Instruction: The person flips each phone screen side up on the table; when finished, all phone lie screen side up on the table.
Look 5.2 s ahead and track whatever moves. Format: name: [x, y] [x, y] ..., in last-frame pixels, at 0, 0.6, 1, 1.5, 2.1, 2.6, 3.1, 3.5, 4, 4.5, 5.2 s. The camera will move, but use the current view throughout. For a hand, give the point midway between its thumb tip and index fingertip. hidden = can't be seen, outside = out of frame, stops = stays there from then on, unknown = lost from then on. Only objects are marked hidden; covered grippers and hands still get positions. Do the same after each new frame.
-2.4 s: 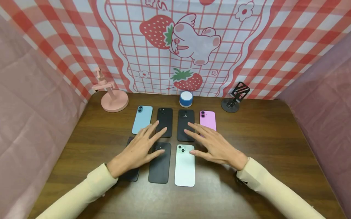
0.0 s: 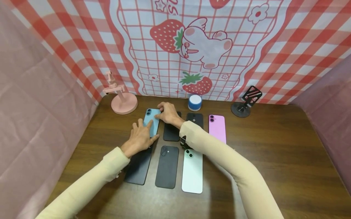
left hand: [155, 127] [155, 126] [155, 126] [154, 125] [153, 124] [152, 123] [152, 123] [151, 122] [149, 121] [145, 121] [141, 123]

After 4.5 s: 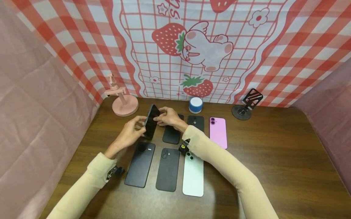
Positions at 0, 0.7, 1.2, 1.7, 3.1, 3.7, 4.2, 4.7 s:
left hand: [146, 123] [142, 125] [143, 127] [143, 128] [145, 127] [150, 124] [163, 125] [173, 130]
right hand: [156, 114] [156, 117] [156, 117] [157, 117] [162, 116] [172, 116] [181, 115] [180, 116]

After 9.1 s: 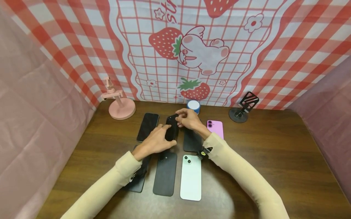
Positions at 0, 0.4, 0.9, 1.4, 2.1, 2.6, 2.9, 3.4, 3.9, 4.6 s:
left hand: [173, 133] [173, 131] [172, 129] [168, 128] [162, 130] [162, 131] [163, 132] [164, 135] [164, 135] [172, 132]
right hand: [176, 116] [177, 115] [175, 118] [174, 121] [173, 123] [173, 123] [174, 123] [174, 123] [174, 123] [183, 124]

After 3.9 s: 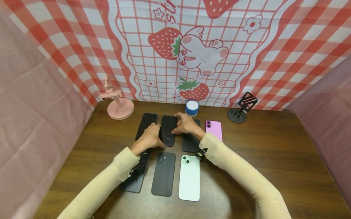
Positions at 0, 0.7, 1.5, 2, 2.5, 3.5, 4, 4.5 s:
left hand: [163, 136] [171, 133] [194, 141] [198, 142] [200, 142] [197, 142] stops
right hand: [173, 124] [181, 125] [195, 126] [197, 125] [198, 124] [196, 123] stops

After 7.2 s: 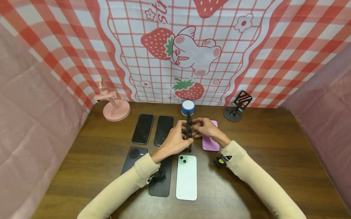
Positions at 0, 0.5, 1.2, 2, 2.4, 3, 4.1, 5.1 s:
left hand: [189, 130] [184, 130] [180, 133] [182, 135] [182, 135] [183, 136] [203, 137] [217, 141]
right hand: [192, 125] [191, 125] [191, 126] [192, 127] [192, 127] [193, 128] [207, 127] [217, 125]

